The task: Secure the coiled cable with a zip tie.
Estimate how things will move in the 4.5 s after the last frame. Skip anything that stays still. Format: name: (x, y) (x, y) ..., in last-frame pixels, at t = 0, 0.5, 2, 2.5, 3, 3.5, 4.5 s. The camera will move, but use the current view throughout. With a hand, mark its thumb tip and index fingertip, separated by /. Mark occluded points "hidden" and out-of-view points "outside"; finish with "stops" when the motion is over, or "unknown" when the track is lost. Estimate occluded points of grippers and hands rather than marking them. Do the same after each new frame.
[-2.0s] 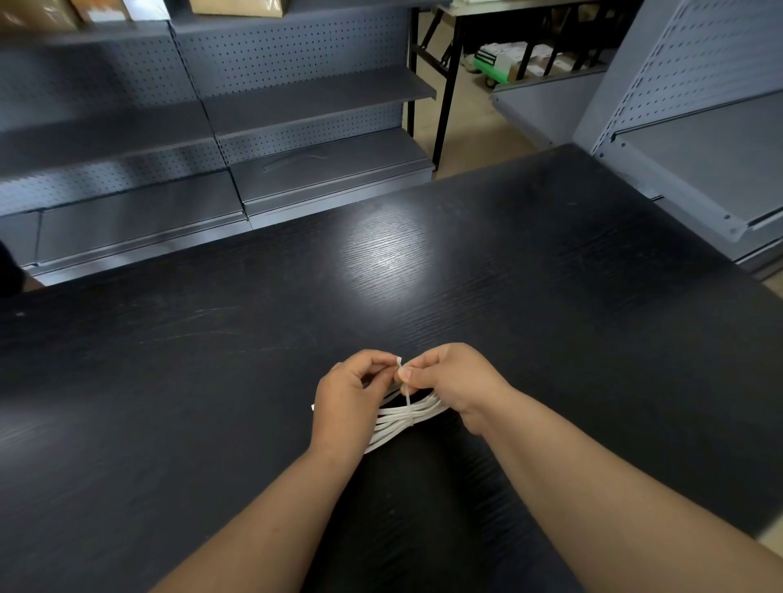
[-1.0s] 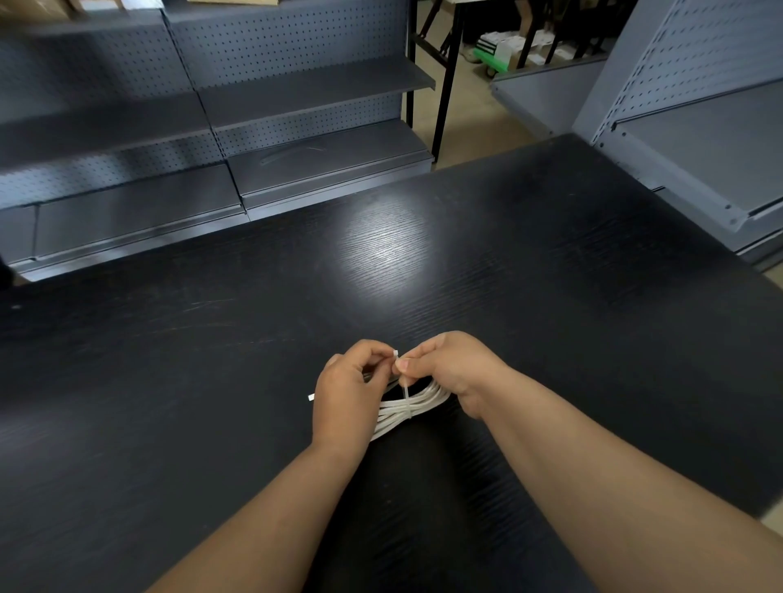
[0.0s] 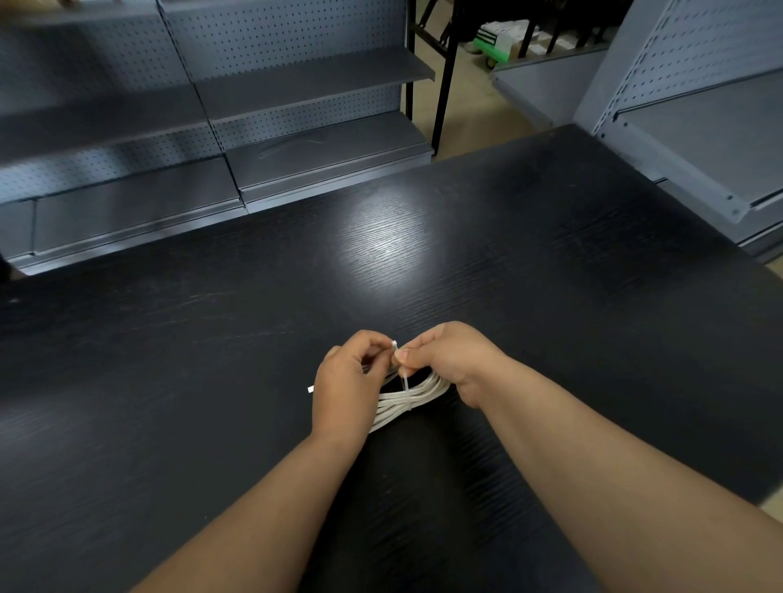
coiled white cable: (390, 401) (391, 401) (390, 402) (382, 398) (380, 381) (376, 368) (332, 337)
white zip tie: (405, 381) (407, 382) (409, 386) (407, 390) (394, 377) (434, 366) (442, 365)
left hand: (391, 351)/(399, 346) (390, 349)/(403, 348) (389, 348)/(385, 347) (414, 439)/(394, 331) (381, 396)/(384, 332) (362, 371)/(370, 344) (320, 347)/(321, 318)
right hand: (390, 353)/(390, 357) (391, 355)/(395, 360) (403, 358)/(396, 366) (411, 362)/(406, 372) (430, 353)/(422, 354) (435, 345)/(427, 350) (458, 270)/(452, 273)

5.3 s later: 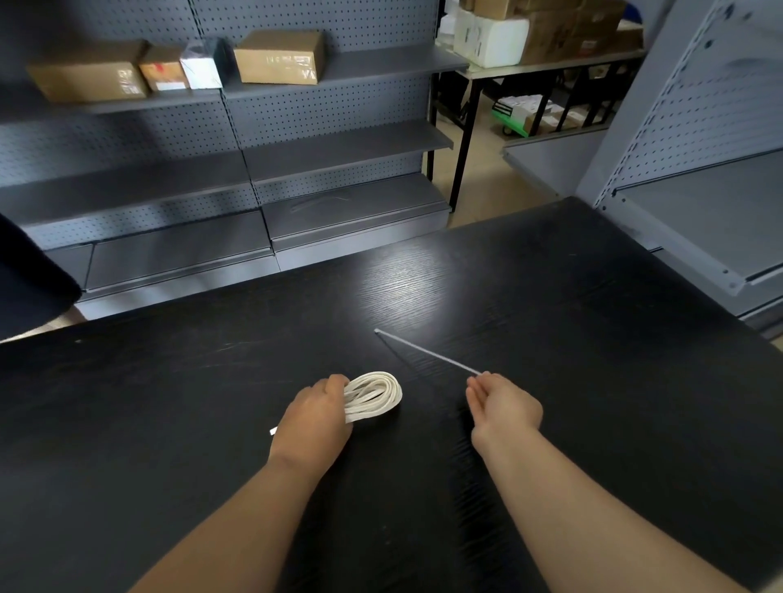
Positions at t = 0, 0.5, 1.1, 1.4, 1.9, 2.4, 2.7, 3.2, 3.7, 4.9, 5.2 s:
white zip tie: (431, 353) (413, 389) (397, 374) (410, 387) (406, 380) (410, 380) (409, 369) (414, 383) (428, 381) (406, 365) (415, 392)
right hand: (478, 374)/(479, 369) (467, 395)/(476, 407) (385, 375)/(404, 378) (398, 373)/(407, 370) (396, 373)/(411, 369) (403, 363)/(412, 380) (397, 356)/(395, 353) (403, 364)/(397, 360) (420, 354)/(418, 355) (405, 359)/(407, 361) (404, 369)/(402, 372)

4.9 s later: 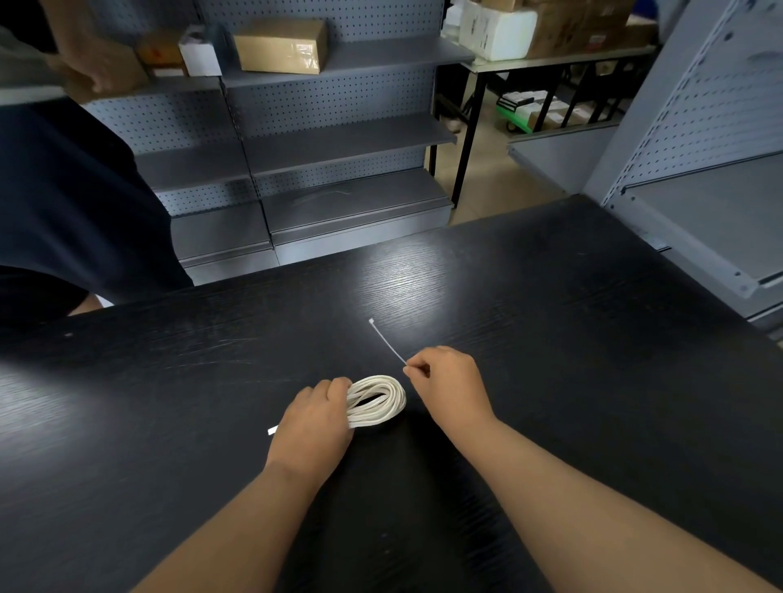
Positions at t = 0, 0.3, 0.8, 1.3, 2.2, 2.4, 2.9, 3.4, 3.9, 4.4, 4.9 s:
coiled white cable: (358, 403) (357, 404) (361, 404) (411, 418) (436, 407) (440, 405) (445, 402) (444, 401) stops
white zip tie: (409, 366) (417, 394) (428, 404) (436, 390) (439, 384) (440, 383) (441, 388) (442, 402) (442, 402) (443, 416) (442, 415)
left hand: (345, 403)/(351, 374) (345, 404)/(351, 372) (350, 404)/(356, 375) (409, 417)/(412, 386) (419, 403)/(424, 383) (424, 401)/(430, 378) (432, 399)/(436, 379) (436, 401)/(438, 375) (433, 407)/(435, 376) (431, 407)/(432, 373) (428, 401)/(432, 377)
right hand: (408, 360)/(410, 361) (407, 370)/(405, 373) (420, 378)/(418, 373) (433, 378)/(434, 376) (428, 364)/(437, 362) (429, 363)/(436, 360) (436, 355)/(436, 357) (451, 351)/(450, 350) (466, 391)/(463, 384) (462, 471)/(449, 442) (454, 468)/(447, 441)

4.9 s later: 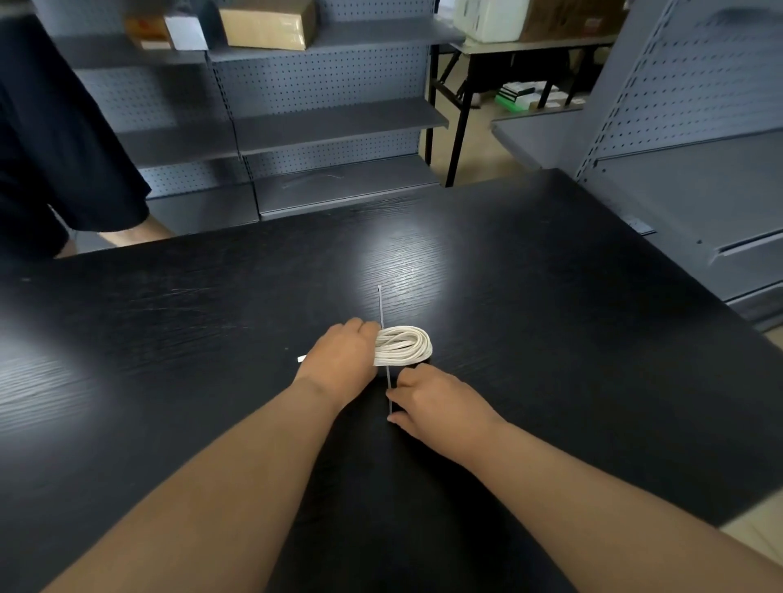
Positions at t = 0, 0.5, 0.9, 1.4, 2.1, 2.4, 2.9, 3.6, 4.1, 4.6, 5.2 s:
coiled white cable: (384, 347) (385, 347) (385, 347) (384, 348) (385, 348) (385, 346) (384, 348) (383, 358) (381, 363) (374, 362) (373, 375)
white zip tie: (387, 367) (388, 365) (388, 365) (387, 358) (385, 357) (385, 328) (385, 327) (385, 327) (387, 333) (389, 336) (391, 338)
left hand: (370, 351)/(377, 329) (373, 350)/(380, 325) (373, 351)/(380, 325) (376, 353)/(381, 325) (374, 351)/(381, 327) (377, 351)/(381, 326) (379, 352)/(382, 330) (379, 347)/(385, 321) (385, 356)/(388, 330) (372, 357)/(391, 326) (394, 318)/(381, 331)
right hand: (384, 409)/(384, 387) (389, 413)/(377, 378) (395, 439)/(394, 411) (400, 433)/(399, 419) (382, 386)/(389, 396) (384, 354)/(388, 356) (390, 333)/(388, 339) (382, 327)/(380, 320) (389, 334)/(384, 333) (389, 340)/(384, 334) (389, 341)/(386, 334)

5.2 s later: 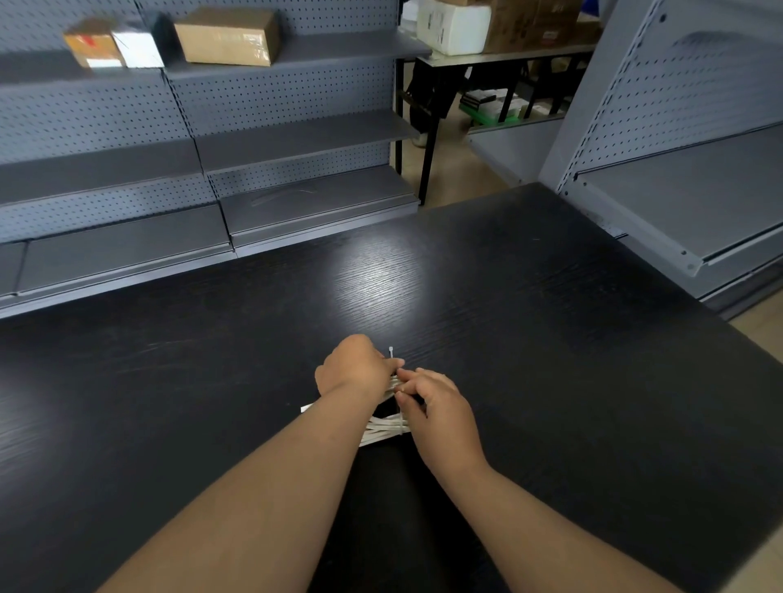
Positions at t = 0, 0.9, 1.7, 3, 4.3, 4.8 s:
white zip tie: (395, 375) (395, 382) (401, 406) stops
left hand: (400, 356)/(387, 372) (394, 360)/(390, 354) (392, 368)/(394, 368) (387, 373)/(392, 371) (388, 376)/(399, 376) (388, 376)/(399, 377)

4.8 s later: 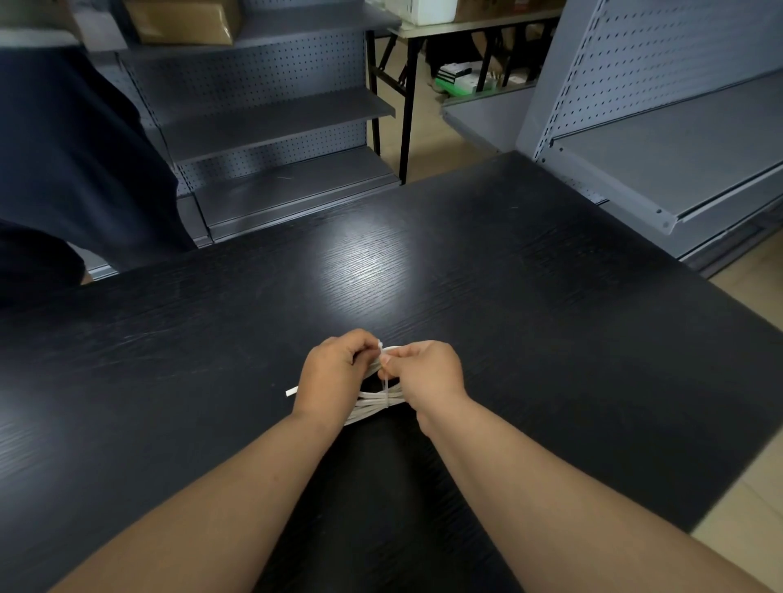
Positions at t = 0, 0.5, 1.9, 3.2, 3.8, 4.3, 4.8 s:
coiled white cable: (369, 397) (375, 394) (370, 381) (369, 375) stops
white zip tie: (385, 384) (387, 380) (386, 371) (379, 349) (380, 339) (378, 345) (377, 345)
left hand: (372, 350)/(383, 350) (377, 365)/(384, 345) (396, 400)/(382, 340) (390, 377)/(381, 353) stops
right hand: (381, 355)/(375, 354) (383, 352)/(390, 353) (378, 337)/(378, 343) (379, 311)/(371, 320) (383, 308)/(378, 316) (371, 328)/(360, 329) (367, 323)/(360, 326)

